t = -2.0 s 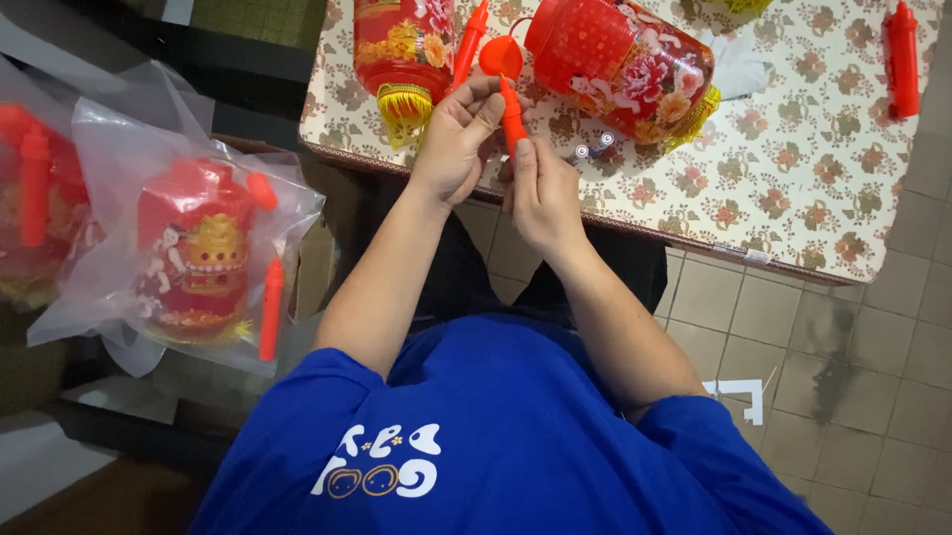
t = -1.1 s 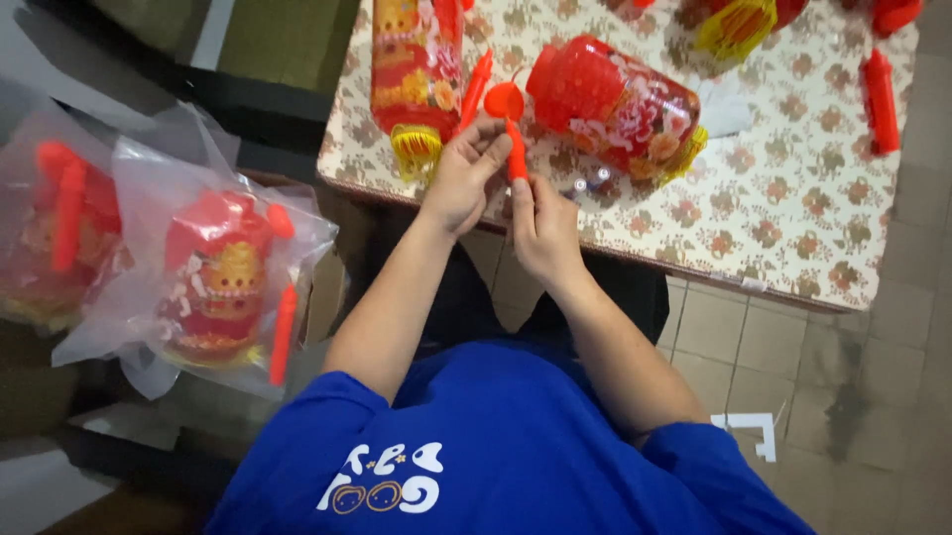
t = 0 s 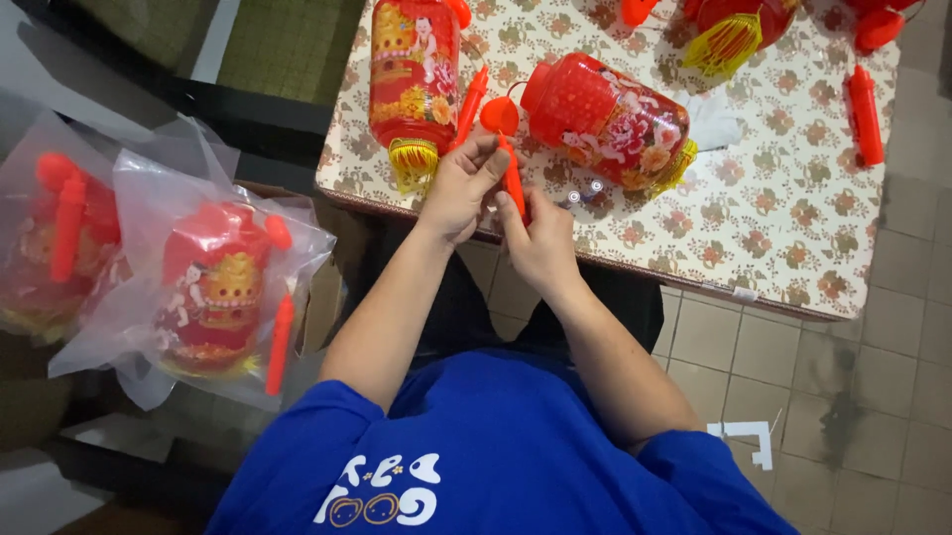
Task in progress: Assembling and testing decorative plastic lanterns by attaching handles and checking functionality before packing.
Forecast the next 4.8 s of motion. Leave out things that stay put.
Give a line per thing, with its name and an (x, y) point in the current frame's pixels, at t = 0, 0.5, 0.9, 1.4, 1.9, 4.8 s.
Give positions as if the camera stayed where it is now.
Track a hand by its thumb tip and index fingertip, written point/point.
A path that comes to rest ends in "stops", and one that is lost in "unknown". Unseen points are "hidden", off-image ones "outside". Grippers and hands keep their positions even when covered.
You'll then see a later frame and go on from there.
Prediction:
red lantern handle stick: (512, 175) (509, 174) (510, 175) (508, 175) (511, 178) (165, 239)
left hand: (510, 152)/(512, 140) (506, 151)/(511, 140) (508, 152)/(511, 141) (507, 151)/(514, 140) (512, 151)/(514, 136) (166, 282)/(69, 258)

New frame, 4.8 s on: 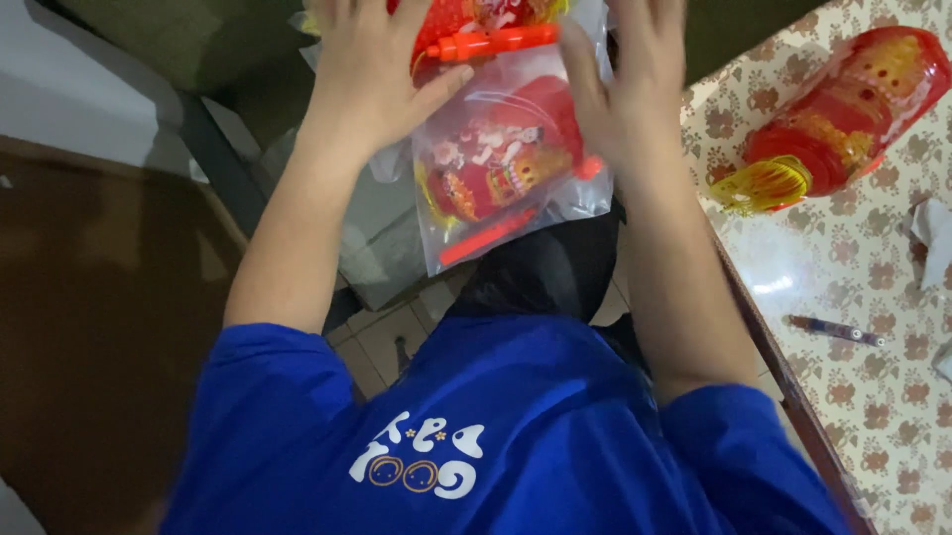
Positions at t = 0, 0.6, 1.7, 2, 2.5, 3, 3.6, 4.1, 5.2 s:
left hand: (469, 66)/outside (513, 138)/(485, 28) (520, 186)/(527, 93) (523, 184)/(533, 92) (698, 273)/(733, 225) (939, 301)/outside (890, 284)/(892, 272) (871, 275)/(899, 266) (892, 286)/(928, 283)

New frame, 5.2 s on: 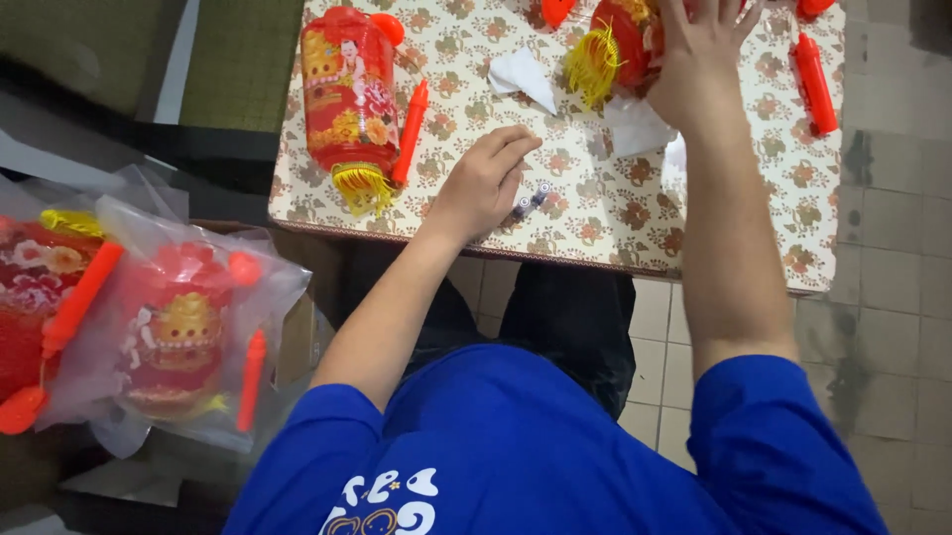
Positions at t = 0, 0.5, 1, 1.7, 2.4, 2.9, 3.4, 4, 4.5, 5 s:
red lantern with gold print and tassel: (643, 37) (626, 66) (607, 99) (552, 125) (531, 110) stops
red lantern handle stick: hidden hidden hidden hidden hidden (661, 104) (557, 186) (533, 160) (535, 167) (524, 166)
small red pointed handle cap: hidden hidden hidden hidden hidden hidden (543, 144) (503, 140) (505, 146) (498, 146)
blue and white AA battery: (521, 210) (521, 210) (521, 210) (553, 218) (499, 178) (454, 145) stops
blue and white AA battery: (537, 198) (537, 198) (537, 198) (569, 213) (509, 177) (463, 149) stops
left hand: (521, 165)/(537, 140) (507, 151)/(526, 131) (516, 162)/(524, 137) (578, 229)/(578, 193) (494, 144)/(499, 139) (543, 175)/(544, 164) (542, 162)/(548, 139) (508, 151)/(520, 132) (515, 153)/(525, 143) (505, 148)/(522, 141)

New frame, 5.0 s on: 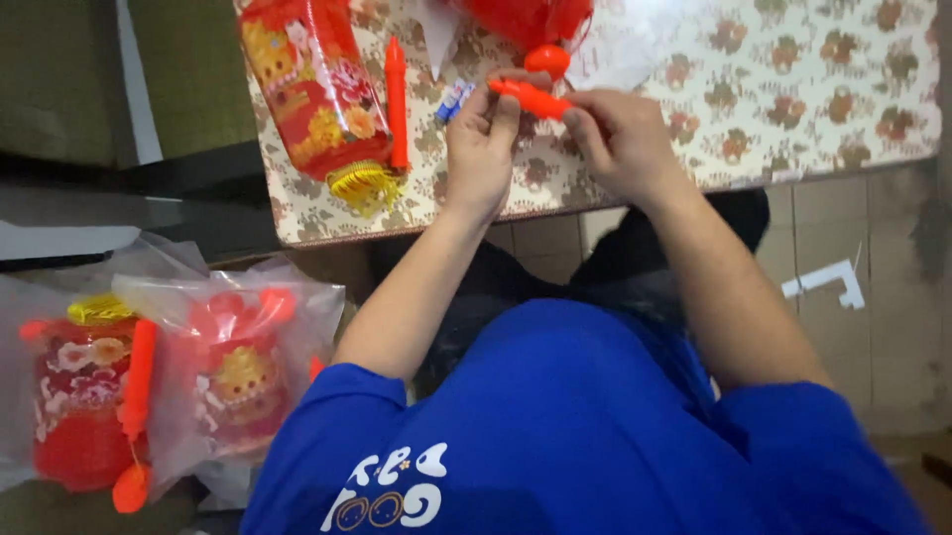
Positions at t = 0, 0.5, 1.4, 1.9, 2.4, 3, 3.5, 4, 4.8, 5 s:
red lantern handle stick: (541, 103) (552, 105) (557, 102) (554, 125) (569, 221) (537, 94) (556, 59) (585, 185) (546, 108) (554, 119)
small red pointed handle cap: (504, 88) (510, 81) (508, 78) (510, 102) (533, 206) (500, 77) (506, 26) (535, 162) (507, 84) (516, 95)
left hand: (514, 89)/(532, 73) (522, 93)/(530, 77) (529, 83)/(532, 67) (532, 113)/(533, 97) (559, 210)/(554, 188) (514, 92)/(512, 75) (523, 44)/(535, 8) (557, 174)/(562, 145) (526, 95)/(535, 67) (533, 112)/(538, 81)
right hand: (568, 108)/(565, 112) (559, 115)/(575, 110) (558, 109)/(560, 82) (560, 138)/(559, 112) (570, 230)/(569, 206) (557, 113)/(557, 81) (563, 76)/(557, 43) (585, 194)/(585, 160) (565, 128)/(552, 106) (581, 128)/(560, 119)

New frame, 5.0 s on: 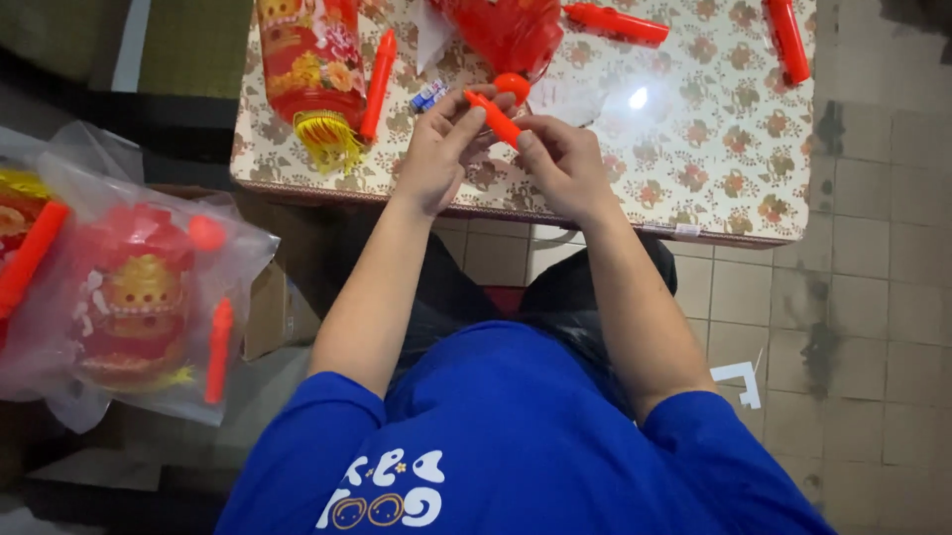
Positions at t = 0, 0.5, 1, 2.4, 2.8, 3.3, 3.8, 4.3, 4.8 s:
red lantern handle stick: (503, 126) (503, 125) (513, 126) (530, 121) (523, 123) (523, 127) (517, 126) (504, 127) (505, 125)
small red pointed handle cap: (476, 100) (475, 106) (480, 103) (447, 117) stops
left hand: (486, 112)/(496, 93) (486, 113)/(495, 93) (491, 111)/(499, 93) (429, 108)/(426, 107) (429, 117)/(434, 83) (437, 146)/(433, 74) (429, 113)/(429, 85) (415, 116)/(417, 105) (425, 135)/(432, 105)
right hand: (522, 137)/(508, 132) (521, 133)/(512, 110) (517, 133)/(509, 114) (527, 124)/(526, 95) (516, 126)/(516, 101) (512, 129)/(513, 104) (509, 130)/(508, 105) (497, 129)/(493, 97) (498, 129)/(495, 98)

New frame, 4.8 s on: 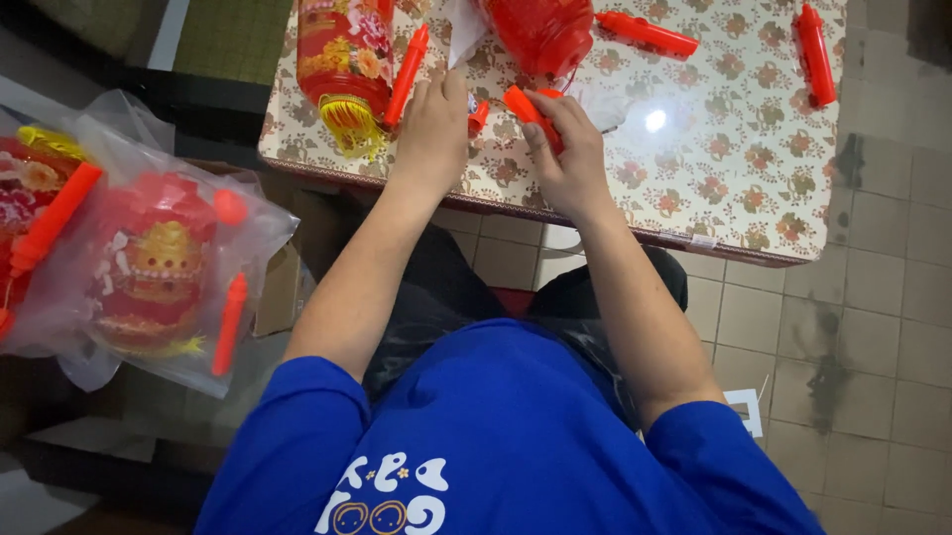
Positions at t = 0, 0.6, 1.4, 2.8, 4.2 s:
red lantern handle stick: (533, 119) (499, 130) (493, 140) (499, 130) (492, 130)
small red pointed handle cap: (478, 117) (478, 117) hidden hidden (480, 73)
blue and white AA battery: hidden (416, 91) (430, 93) (490, 91) hidden
blue and white AA battery: (472, 104) (464, 71) (475, 81) hidden hidden
left hand: (451, 126)/(461, 96) (467, 84)/(432, 96) (473, 95)/(449, 97) (483, 65)/(503, 72) (480, 78)/(492, 71)
right hand: (527, 122)/(524, 92) (498, 145)/(494, 123) (487, 142)/(480, 113) (493, 132)/(493, 108) (487, 131)/(484, 114)

